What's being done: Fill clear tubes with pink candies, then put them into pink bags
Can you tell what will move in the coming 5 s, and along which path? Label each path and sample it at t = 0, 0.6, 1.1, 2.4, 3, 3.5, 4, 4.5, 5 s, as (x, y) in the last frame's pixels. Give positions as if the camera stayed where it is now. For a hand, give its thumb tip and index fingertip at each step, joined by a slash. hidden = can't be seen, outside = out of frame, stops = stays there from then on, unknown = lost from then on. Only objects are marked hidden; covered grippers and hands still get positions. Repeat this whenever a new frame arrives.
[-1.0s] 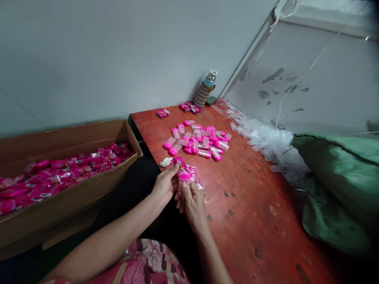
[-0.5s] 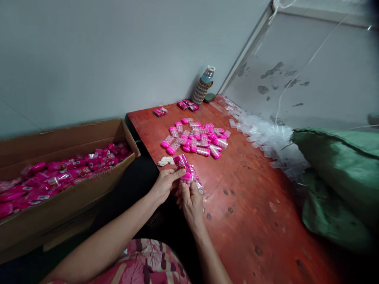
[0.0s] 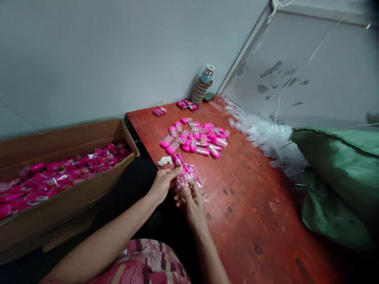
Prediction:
pink printed bag: (179, 163) (182, 167) (156, 154) hidden hidden hidden hidden hidden hidden
pink printed bag: hidden hidden (189, 173) (191, 174) (177, 173) (170, 166) (174, 166) (174, 167) (179, 165)
clear candy tube with pink cap: (214, 151) (214, 151) (214, 151) (214, 151) (213, 160) (207, 163) (182, 179) stops
left hand: (182, 170)/(183, 179) (187, 177)/(186, 184) (154, 161)/(160, 165) (193, 179)/(193, 185) (180, 170)/(178, 174) (170, 165)/(170, 166) (174, 166)/(173, 167) (176, 165)/(176, 168) (183, 171)/(183, 178)
right hand: (185, 186)/(184, 182) (186, 189)/(188, 188) (190, 184)/(190, 185) (202, 173)/(201, 171) (218, 160)/(213, 153) (209, 170)/(207, 170) (185, 186)/(181, 190) stops

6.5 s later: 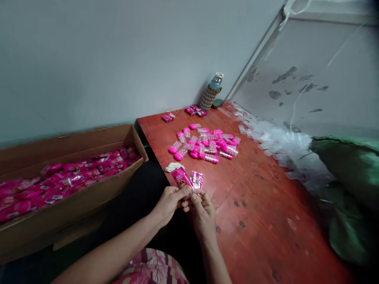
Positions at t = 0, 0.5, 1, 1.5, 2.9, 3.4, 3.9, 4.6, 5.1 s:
pink printed bag: (182, 178) (160, 172) (143, 160) hidden hidden hidden hidden hidden hidden
pink printed bag: hidden hidden (196, 180) (197, 182) (190, 179) (187, 182) (187, 178) (177, 178) (166, 177)
left hand: (190, 187)/(191, 196) (170, 181)/(171, 190) (145, 164)/(156, 166) (197, 187)/(198, 179) (187, 176)/(188, 181) (190, 179)/(187, 185) (188, 175)/(187, 180) (178, 177)/(179, 180) (169, 174)/(169, 177)
right hand: (194, 195)/(193, 193) (174, 183)/(174, 185) (179, 187)/(181, 186) (215, 198)/(213, 198) (220, 184)/(216, 178) unknown

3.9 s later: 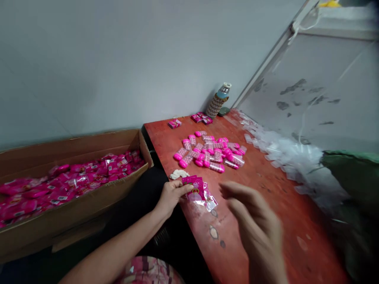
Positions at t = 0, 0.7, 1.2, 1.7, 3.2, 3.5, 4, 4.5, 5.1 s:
pink printed bag: (193, 188) (183, 188) (172, 185) (180, 180) (192, 181) (191, 188) hidden hidden hidden
clear candy tube with pink cap: (187, 159) (187, 159) (188, 164) (194, 199) (192, 199) hidden hidden hidden hidden
left hand: (194, 185)/(192, 189) (184, 186)/(184, 189) (174, 182)/(174, 185) (181, 177)/(181, 179) (194, 190)/(194, 197) (193, 194)/(194, 202) (190, 190)/(192, 188) (202, 199)/(200, 188) (201, 192)/(201, 198)

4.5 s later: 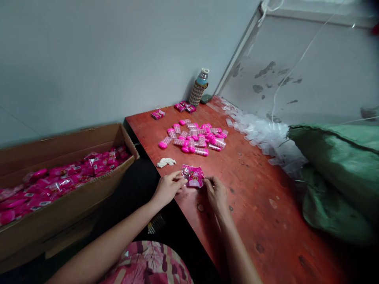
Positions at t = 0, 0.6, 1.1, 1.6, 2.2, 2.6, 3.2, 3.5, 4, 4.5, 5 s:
pink printed bag: (195, 177) (186, 176) (178, 173) (166, 173) (170, 168) (173, 166) (176, 166) (180, 172) (164, 164) hidden hidden
clear candy tube with pink cap: (201, 151) (201, 151) (197, 152) (193, 153) (181, 180) (180, 182) (181, 183) hidden hidden hidden hidden
left hand: (186, 180)/(185, 172) (185, 174)/(185, 180) (180, 175)/(178, 182) (171, 169)/(170, 174) (172, 167)/(172, 169) (178, 170)/(177, 171) (183, 175)/(181, 180) (182, 178)/(181, 186) (162, 169)/(165, 173) (173, 176)/(176, 175) (182, 177)/(184, 182)
right hand: (205, 179)/(203, 181) (199, 176)/(198, 172) (194, 153)/(189, 148) (195, 153)/(196, 150) (180, 186)/(181, 187) (180, 186)/(181, 186) (181, 185)/(183, 185) (184, 186)/(185, 186) (184, 185)/(184, 183) (200, 182)/(198, 183) (192, 179)/(190, 181)

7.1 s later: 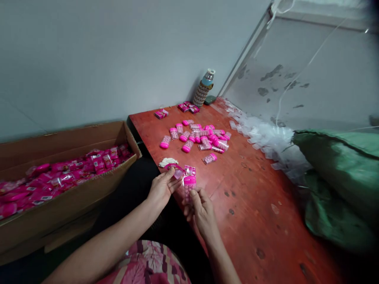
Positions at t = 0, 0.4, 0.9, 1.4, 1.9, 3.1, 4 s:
pink printed bag: (176, 172) (178, 170) (182, 169) (182, 169) (186, 172) hidden hidden
left hand: (175, 170)/(175, 171) (180, 172)/(180, 174) (185, 174)/(185, 181) (186, 176)/(185, 183) (189, 182)/(188, 191) (191, 179)/(193, 172) unknown
right hand: (193, 190)/(189, 194) (187, 189)/(184, 192) (187, 189)/(184, 191) (186, 187)/(182, 189) (190, 187)/(185, 193) (205, 191)/(202, 194) (195, 173)/(199, 168)

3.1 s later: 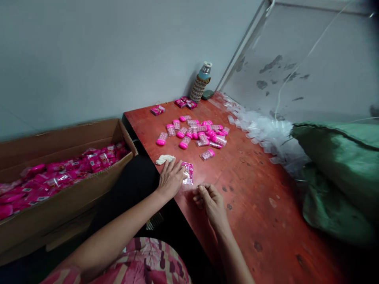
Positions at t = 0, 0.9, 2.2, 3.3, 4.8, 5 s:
pink printed bag: (187, 172) (184, 172) (171, 166) (180, 163) (180, 171) (155, 160)
clear candy tube with pink cap: (207, 155) (207, 155) (181, 177) (181, 179) hidden hidden
right hand: (201, 187)/(199, 190) (192, 169)/(196, 164) (184, 182)/(185, 183) (182, 181)/(183, 183) (183, 184)/(184, 185) (185, 183)/(186, 184)

